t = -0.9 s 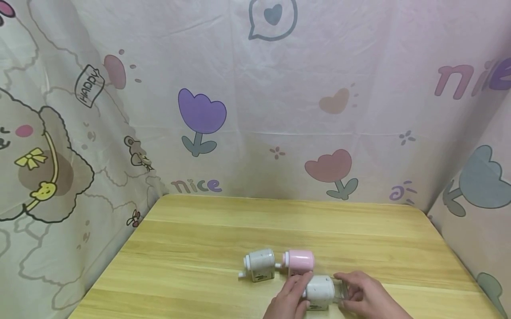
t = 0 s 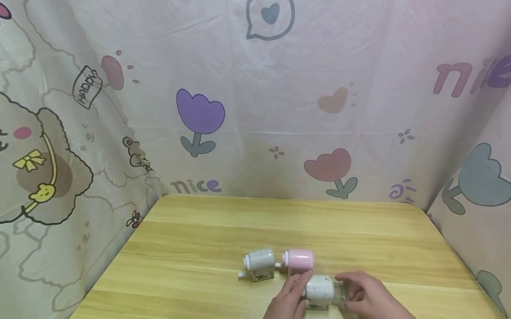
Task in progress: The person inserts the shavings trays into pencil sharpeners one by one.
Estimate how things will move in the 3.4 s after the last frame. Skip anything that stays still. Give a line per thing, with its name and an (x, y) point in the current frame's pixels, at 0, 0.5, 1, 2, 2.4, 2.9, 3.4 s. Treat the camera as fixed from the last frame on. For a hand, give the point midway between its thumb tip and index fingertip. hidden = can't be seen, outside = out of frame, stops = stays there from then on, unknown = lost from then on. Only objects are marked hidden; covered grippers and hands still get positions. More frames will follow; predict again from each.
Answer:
clear plastic shavings tray: (340, 292) (339, 295) (339, 294) (330, 302) hidden hidden hidden
right hand: (335, 297) (335, 299) (335, 298) (325, 300) (322, 302) (314, 302) unknown

